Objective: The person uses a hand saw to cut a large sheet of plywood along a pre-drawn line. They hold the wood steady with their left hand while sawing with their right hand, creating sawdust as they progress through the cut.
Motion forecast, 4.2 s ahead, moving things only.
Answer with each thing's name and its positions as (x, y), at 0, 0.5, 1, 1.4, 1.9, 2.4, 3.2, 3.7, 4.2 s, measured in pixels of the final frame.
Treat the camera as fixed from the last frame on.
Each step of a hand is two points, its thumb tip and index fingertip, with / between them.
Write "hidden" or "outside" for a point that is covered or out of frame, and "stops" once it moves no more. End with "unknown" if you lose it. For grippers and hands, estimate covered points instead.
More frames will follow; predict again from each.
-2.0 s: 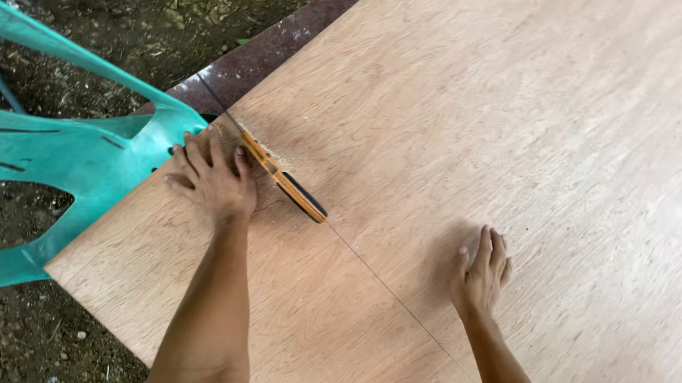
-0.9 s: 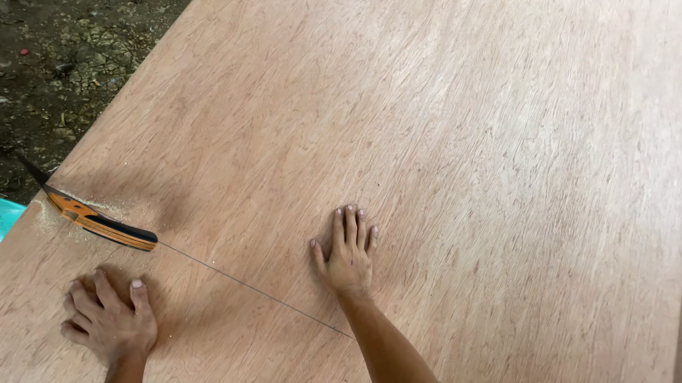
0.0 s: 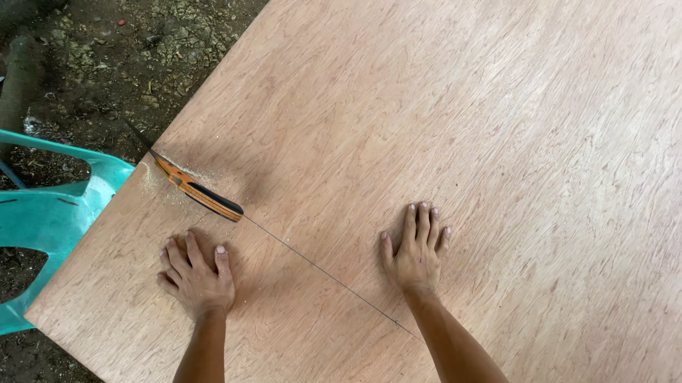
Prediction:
hand saw with orange and black handle: (182, 180) (182, 180) (182, 180) (182, 180) (182, 180) (182, 180) (182, 180) (174, 183) (163, 172)
right hand: (385, 233)/(413, 206) (384, 228)/(415, 201) (383, 228)/(412, 201) (384, 227)/(413, 200) (386, 228)/(415, 202) (385, 233)/(415, 206) (303, 227)/(331, 185) (204, 206)/(194, 174) (180, 186)/(178, 168)

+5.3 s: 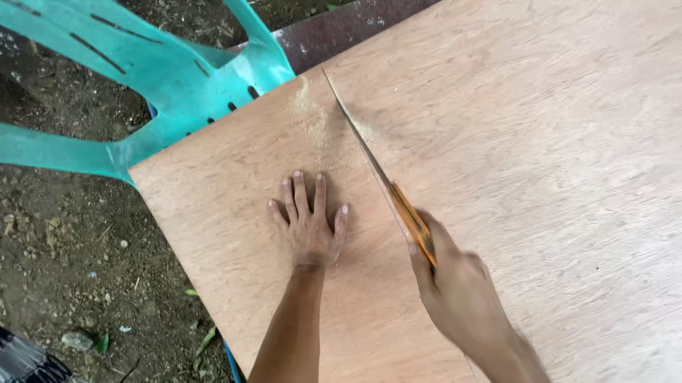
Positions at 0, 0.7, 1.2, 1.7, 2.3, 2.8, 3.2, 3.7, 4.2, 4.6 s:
hand saw with orange and black handle: (401, 202) (408, 215) (388, 195) (350, 125) (338, 105) (343, 116) (432, 271) (372, 168) (336, 104) (390, 201)
right hand: (403, 229)/(413, 193) (411, 244)/(416, 207) (396, 232)/(406, 201) (368, 168)/(372, 142) (351, 142)/(355, 116) (358, 149)/(357, 142) (433, 305)/(443, 263) (386, 208)/(390, 186) (343, 132)/(348, 113) (390, 225)/(398, 188)

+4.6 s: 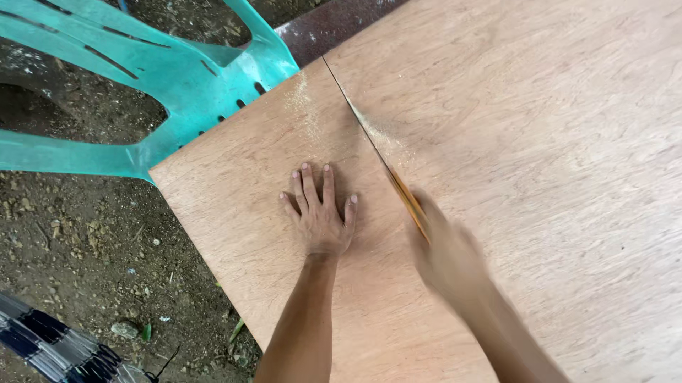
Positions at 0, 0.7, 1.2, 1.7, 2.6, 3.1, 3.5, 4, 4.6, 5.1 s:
hand saw with orange and black handle: (399, 186) (369, 137) (431, 251) (394, 181) (381, 156) (432, 245) (360, 123) (357, 119) (368, 129) (368, 129)
right hand: (400, 210)/(407, 173) (381, 171)/(382, 134) (436, 280)/(445, 242) (405, 217)/(412, 189) (393, 192)/(399, 161) (439, 275)/(450, 243) (378, 166)/(381, 142) (371, 152)/(373, 124) (573, 313)/(617, 293) (557, 315)/(598, 302)

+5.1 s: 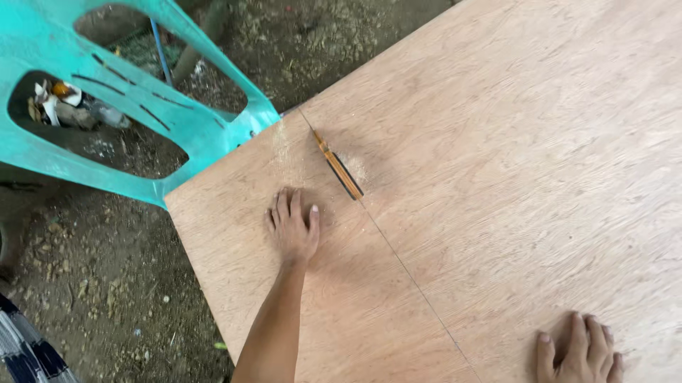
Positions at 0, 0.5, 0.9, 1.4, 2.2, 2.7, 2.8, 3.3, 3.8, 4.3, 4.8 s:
left hand: (317, 204)/(297, 182) (319, 271)/(300, 244) (321, 269)/(303, 242) (324, 273)/(306, 245) (324, 272)/(307, 243) (324, 278)/(306, 250) (324, 281)/(303, 253) (252, 322)/(238, 321) (256, 325)/(249, 324) (256, 340)/(248, 334) (263, 334)/(253, 339)
right hand: (540, 328)/(580, 311) (537, 323)/(578, 308) (534, 320)/(575, 305) (544, 332)/(579, 309) (540, 329)/(577, 308) (541, 334)/(577, 312) (540, 333)/(575, 312) (540, 338)/(575, 317) (546, 340)/(578, 321) (519, 345)/(574, 330) (493, 344)/(561, 317)

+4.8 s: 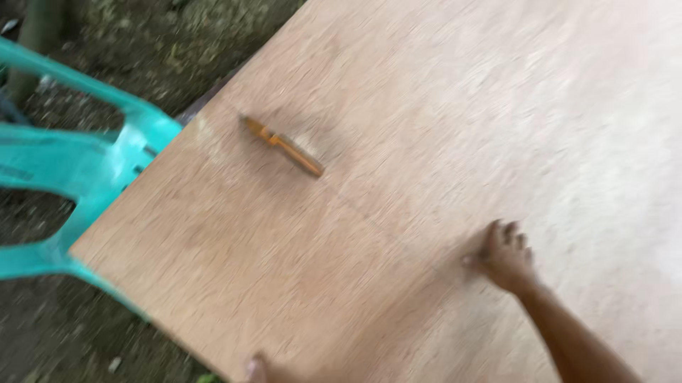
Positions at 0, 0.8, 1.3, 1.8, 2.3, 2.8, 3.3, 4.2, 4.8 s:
hand saw with orange and black handle: (273, 138) (273, 138) (264, 128) (337, 170) (272, 130) (296, 151) (336, 169) (259, 125) (260, 125)
left hand: (254, 342)/(243, 352) (249, 345)/(218, 353) (210, 220)/(167, 216) (214, 219)/(175, 218) (219, 201)/(175, 208) (219, 204)/(176, 211) stops
right hand: (461, 258)/(502, 216) (426, 243)/(447, 204) (271, 148)/(272, 112) (355, 196)/(345, 162) (292, 154)/(285, 128) (323, 178)/(317, 152) (351, 188)/(344, 162) (282, 148)/(273, 122) (284, 152)/(279, 130)

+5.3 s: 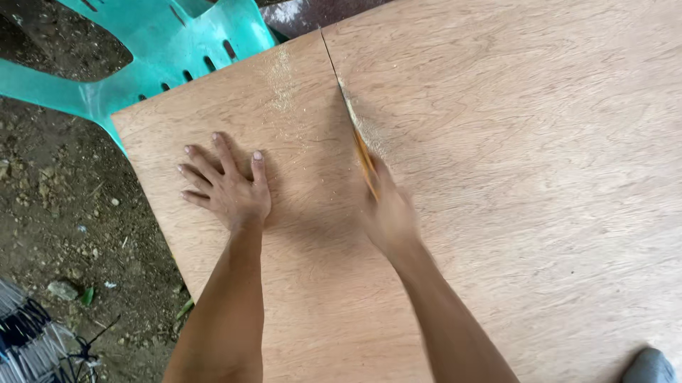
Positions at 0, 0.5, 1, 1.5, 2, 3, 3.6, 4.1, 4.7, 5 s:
hand saw with orange and black handle: (361, 149) (402, 231) (394, 230) (364, 149) (350, 114) (382, 193) (388, 211) (406, 258) (415, 267) (353, 119)
right hand: (370, 195)/(382, 160) (405, 266)/(416, 226) (397, 268)/(410, 226) (376, 197)/(385, 166) (357, 153)/(365, 126) (384, 224)/(394, 188) (389, 242)/(398, 206) (406, 284)/(417, 242) (416, 304)/(428, 262) (361, 158)/(367, 130)

